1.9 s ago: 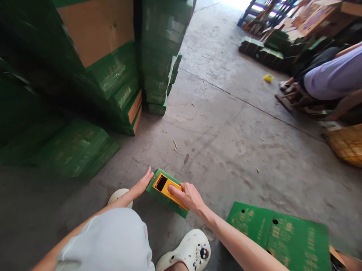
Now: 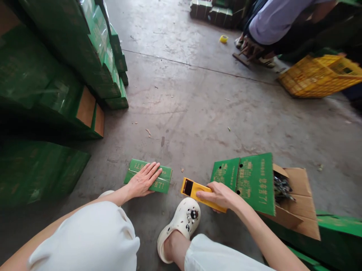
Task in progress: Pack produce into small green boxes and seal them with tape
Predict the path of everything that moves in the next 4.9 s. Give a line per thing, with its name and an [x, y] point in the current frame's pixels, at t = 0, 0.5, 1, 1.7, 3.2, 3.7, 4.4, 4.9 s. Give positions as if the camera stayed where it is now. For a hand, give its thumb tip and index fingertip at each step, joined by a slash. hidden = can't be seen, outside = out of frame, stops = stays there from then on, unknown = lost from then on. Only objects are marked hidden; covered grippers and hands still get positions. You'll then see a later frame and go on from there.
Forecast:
yellow tape dispenser: [200, 193] [194, 189] [193, 192] [204, 202] [196, 188] [208, 193] [185, 187] [192, 165]
small green cardboard box: [148, 176] [148, 176] [148, 176] [148, 176] [148, 176] [148, 176] [149, 179] [157, 169]
left hand: [154, 189]/[163, 169] [152, 191]/[164, 171] [158, 196]/[174, 178] [161, 194]/[171, 177] [165, 196]/[174, 185] [167, 196]/[175, 185] [153, 194]/[165, 173] [163, 176]/[160, 156]
right hand: [197, 191]/[208, 197] [188, 187]/[200, 191] [193, 193]/[199, 196] [205, 204]/[209, 206] [191, 189]/[199, 189] [208, 196]/[212, 190] [185, 185]/[187, 182] [193, 165]/[198, 171]

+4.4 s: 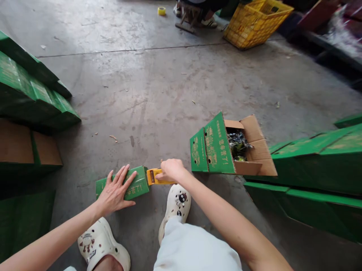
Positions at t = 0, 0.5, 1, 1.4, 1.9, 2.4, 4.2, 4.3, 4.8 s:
yellow tape dispenser: [159, 177] [157, 153] [141, 166] [139, 177] [140, 182] [156, 181] [150, 180] stops
small green cardboard box: [122, 186] [126, 172] [126, 178] [112, 181] [112, 181] [112, 181] [112, 181] [112, 181] [112, 177]
left hand: [133, 198]/[137, 173] [137, 176]/[125, 158] [129, 171]/[118, 160] [120, 173]/[125, 175] [127, 172]/[129, 177] [104, 164]/[105, 168] unknown
right hand: [158, 176]/[162, 170] [155, 153]/[166, 157] [134, 166]/[153, 170] [136, 178]/[151, 182] [136, 186]/[149, 187] [156, 185]/[164, 186] [147, 184]/[158, 185] [147, 184]/[158, 185] [148, 187]/[162, 188]

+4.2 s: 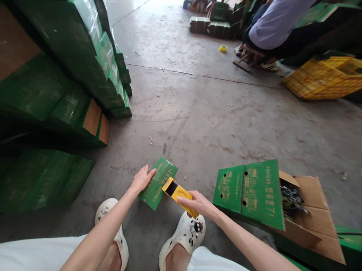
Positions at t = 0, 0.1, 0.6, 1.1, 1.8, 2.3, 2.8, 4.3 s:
yellow tape dispenser: [179, 196] [180, 196] [185, 199] [191, 204] [170, 187] [161, 182] [155, 170] [156, 167]
small green cardboard box: [158, 183] [158, 183] [158, 178] [152, 176] [147, 172] [142, 167] [140, 165] [135, 158]
right hand: [178, 198]/[184, 205] [178, 199]/[184, 205] [182, 203]/[191, 210] [188, 208]/[196, 213] [166, 190]/[174, 195] [158, 184]/[165, 190] [153, 172]/[162, 179] [152, 170]/[161, 176]

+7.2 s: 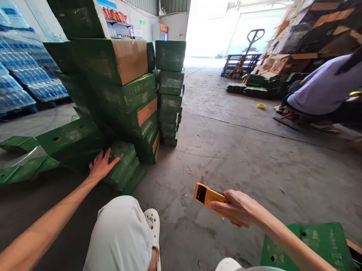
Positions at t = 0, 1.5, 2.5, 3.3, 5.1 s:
yellow tape dispenser: [216, 202] outside [255, 210] [238, 212] [219, 214]
small green cardboard box: [120, 160] hidden hidden [111, 164] [111, 164]
small green cardboard box: [325, 250] hidden [195, 209] [183, 206] [180, 204]
right hand: [212, 200]/[230, 208] outside [255, 218]/[275, 236] [238, 214]/[246, 229] [212, 212]/[217, 220]

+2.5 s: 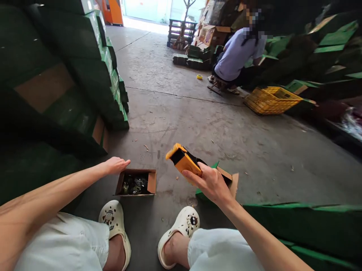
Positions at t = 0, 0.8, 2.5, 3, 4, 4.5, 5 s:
yellow tape dispenser: [186, 163] [175, 169] [168, 175] [161, 169] [163, 170] [150, 164] [150, 163]
right hand: [185, 169]/[198, 177] [174, 172]/[182, 180] [163, 176]/[167, 180] [152, 177]/[161, 177] [160, 175]/[164, 175] [150, 175]/[152, 166] [150, 174]/[151, 168]

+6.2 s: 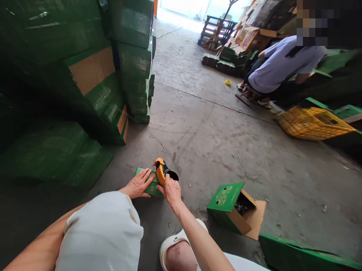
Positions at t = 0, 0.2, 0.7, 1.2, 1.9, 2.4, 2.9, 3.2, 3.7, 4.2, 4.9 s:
yellow tape dispenser: [163, 172] [164, 171] [163, 170] [164, 169] [163, 169] [153, 176] [151, 178] [151, 179] [149, 179] [153, 181] [148, 180]
left hand: [150, 195]/[155, 176] [149, 195]/[155, 178] [148, 192]/[153, 180] [148, 191]/[153, 179] [149, 191]/[153, 179] [149, 191]/[151, 182] [133, 173]/[138, 176] [142, 172]/[144, 175] [140, 170]/[140, 174] [126, 165]/[126, 168] [134, 172]/[134, 176]
right hand: [160, 185]/[164, 179] [161, 180]/[165, 180] [161, 181]/[164, 179] [160, 174]/[166, 177] [159, 173]/[165, 177] [154, 172]/[163, 179] [153, 175]/[162, 181] [152, 175]/[161, 181] [149, 176]/[159, 182] [153, 177]/[162, 184] [147, 175]/[157, 182]

